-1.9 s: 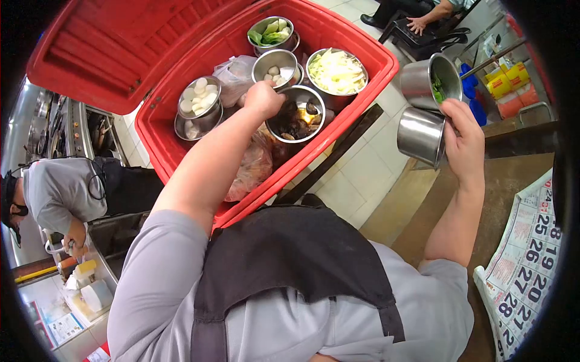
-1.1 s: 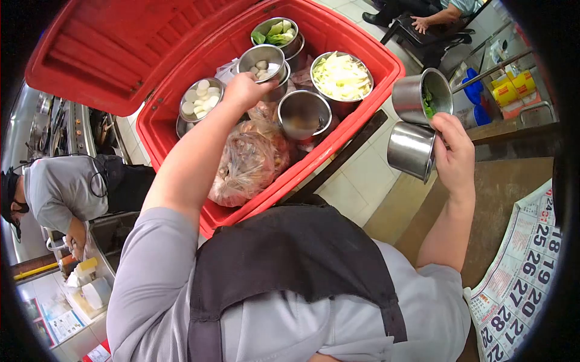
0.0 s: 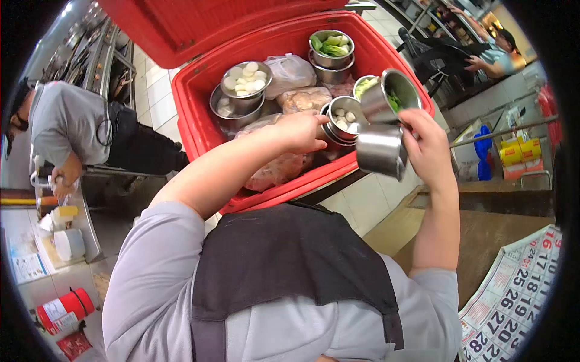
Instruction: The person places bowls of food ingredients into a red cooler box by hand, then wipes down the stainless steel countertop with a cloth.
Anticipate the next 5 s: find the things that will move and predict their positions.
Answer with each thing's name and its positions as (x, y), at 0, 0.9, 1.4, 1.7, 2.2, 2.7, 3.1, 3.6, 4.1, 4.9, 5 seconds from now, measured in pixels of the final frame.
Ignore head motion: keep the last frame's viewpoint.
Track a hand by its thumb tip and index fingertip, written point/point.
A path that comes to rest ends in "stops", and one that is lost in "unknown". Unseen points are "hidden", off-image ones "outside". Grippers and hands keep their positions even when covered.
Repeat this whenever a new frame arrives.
steel cup of green pea pods: (391, 97) (302, 74) (295, 83) (280, 100) (274, 103) stops
steel cup of chopped scallions: (382, 151) (267, 103) (267, 103) hidden hidden hidden hidden hidden hidden hidden hidden
left hand: (323, 145)/(327, 121) (198, 126)/(188, 111) (198, 127)/(188, 112) (199, 127)/(189, 112) (198, 127)/(188, 113) (198, 126)/(190, 111) (197, 123)/(189, 108) (159, 215)/(159, 212) (149, 222)/(151, 221) (137, 92)/(138, 91) (136, 85)/(137, 84)
right hand: (407, 128)/(403, 117) (286, 87)/(290, 84) (294, 100)/(295, 98) (287, 114)/(289, 111) (291, 108)/(279, 99) (392, 85)/(391, 82) (343, 137)/(343, 136) (335, 141)/(353, 134) (366, 147)/(392, 143) (374, 117)/(401, 113) (345, 52)/(373, 46)

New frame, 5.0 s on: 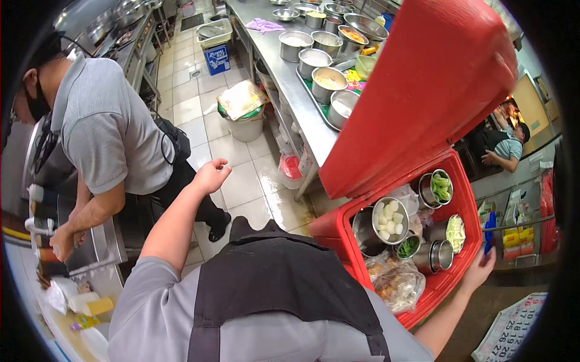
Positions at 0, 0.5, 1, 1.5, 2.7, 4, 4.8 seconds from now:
steel cup of minced garlic: (315, 19) (315, 19) (315, 19) (315, 19) (314, 16) (311, 17) (303, 20)
steel cup of red chili: (333, 24) (333, 24) (333, 24) (333, 24) (331, 23) (322, 29) (308, 31)
left hand: (230, 170)/(224, 163) (226, 145)/(224, 142) (254, 57)/(254, 58) (288, 21)/(287, 21) (326, 23)/(324, 19) (314, 29)/(314, 23) (297, 31)/(300, 24)

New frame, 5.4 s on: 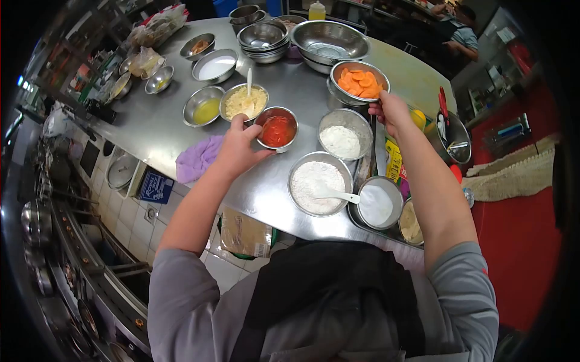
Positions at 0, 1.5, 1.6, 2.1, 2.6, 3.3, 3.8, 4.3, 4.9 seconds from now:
steel bowl of carrot slices: (359, 82) (443, 304) (446, 309) (450, 332) (482, 333) (487, 256) stops
steel cup of minced garlic: (244, 103) (476, 161) (483, 175) (490, 181) (488, 200) hidden hidden (458, 351) (488, 343)
steel cup of red chili: (275, 129) (474, 218) (478, 228) (483, 228) (484, 237) (484, 299) (479, 329) (469, 336) (494, 332)
white plastic spoon: (249, 83) (434, 87) (444, 98) (463, 117) (456, 125) hidden hidden (422, 356) (469, 340)
left hand: (269, 154)/(261, 134) (427, 200)/(439, 189) (434, 212)/(447, 203) (449, 213)/(457, 203) (450, 225)/(456, 216) (457, 288)/(467, 279) (451, 322)/(453, 328) (441, 343)/(440, 352) (473, 337)/(476, 341)
right hand: (377, 91)/(373, 98) (452, 310)/(447, 312) (453, 315)/(449, 317) (458, 334)/(453, 336) (482, 341)/(478, 341) (490, 261)/(486, 265) (508, 261)/(504, 263) (514, 267)/(511, 268) (515, 274)/(512, 276)

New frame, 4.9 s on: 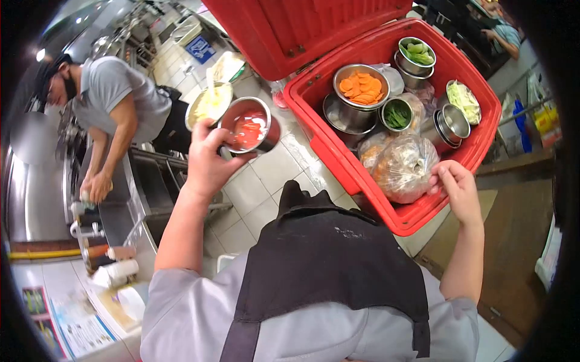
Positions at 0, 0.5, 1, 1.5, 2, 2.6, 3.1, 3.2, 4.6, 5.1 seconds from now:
steel cup of minced garlic: (208, 106) (354, 138) (364, 146) (360, 142) (361, 142) (360, 138) (389, 121) (402, 110) (386, 63) (390, 61)
steel cup of red chili: (249, 126) (382, 186) (381, 198) (380, 194) (380, 194) (379, 193) (382, 190) (383, 189) (390, 176) (391, 175)
white plastic spoon: (211, 84) (370, 112) (381, 121) (375, 122) (372, 127) (379, 115) (410, 102) (420, 91) (399, 56) (402, 57)
left hand: (249, 156)/(231, 140) (363, 212)/(361, 196) (358, 216)/(365, 197) (355, 213)/(361, 193) (356, 209)/(359, 194) (357, 215)/(361, 191) (364, 212)/(366, 203) (368, 212)/(370, 205) (391, 205)/(389, 196) (391, 205)/(389, 195)
right hand: (441, 166)/(434, 173) (409, 156)/(392, 148) (388, 108)/(382, 121) (376, 100)/(379, 105) (377, 109)/(379, 112) (383, 133)/(386, 137) (414, 119)/(409, 122) (426, 107)/(421, 110) (399, 67)/(394, 66) (411, 70)/(407, 73)

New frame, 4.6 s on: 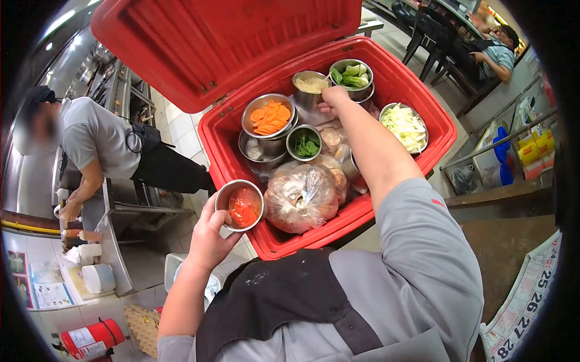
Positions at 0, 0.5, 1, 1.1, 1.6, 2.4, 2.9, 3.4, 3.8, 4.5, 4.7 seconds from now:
steel cup of red chili: (240, 205) (241, 203) (218, 209) (220, 211) (185, 226) (151, 232) (138, 232) (139, 234) (137, 231) (131, 233) (144, 227)
left hand: (243, 231)/(229, 222) (243, 231)/(229, 221) (212, 242)/(197, 234) (210, 246)/(195, 237) (164, 243)/(167, 234) (139, 243)/(136, 236) (129, 244)/(124, 238) (130, 245)/(124, 239) (129, 243)/(122, 237) (127, 241)/(116, 233) (134, 229)/(135, 224)
right hand: (321, 92)/(321, 92) (337, 95)/(337, 98) (222, 190)/(228, 174) (211, 218)/(215, 203) (174, 231)/(178, 226) (154, 249)/(157, 253) (145, 245)/(145, 248) (147, 245)/(146, 247) (145, 243)/(144, 245) (150, 241)/(149, 240) (153, 244)/(154, 241)

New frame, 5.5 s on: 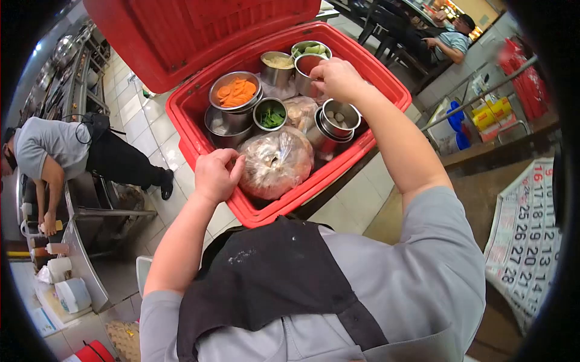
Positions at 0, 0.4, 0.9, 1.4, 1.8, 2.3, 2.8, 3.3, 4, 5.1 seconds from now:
steel cup of red chili: (310, 74) (305, 90) (301, 91) (301, 92) (303, 91) (303, 91) (303, 91) (303, 91) (303, 91) hidden
left hand: (242, 159)/(237, 159) (243, 154)/(238, 157) (242, 155)/(236, 161) (237, 154)/(231, 162) (233, 155)/(228, 160) (236, 151)/(230, 158) (226, 142)/(219, 152) (208, 136)/(194, 138) (348, 32)/(339, 22) outside
right hand: (317, 83)/(315, 79) (312, 94)/(307, 93) (307, 92)/(303, 90) (306, 86)/(303, 83) (413, 104)/(417, 106) (385, 247)/(388, 247) (403, 216)/(404, 217) (413, 179)/(414, 181) (429, 139)/(429, 142) (419, 62)/(421, 65)

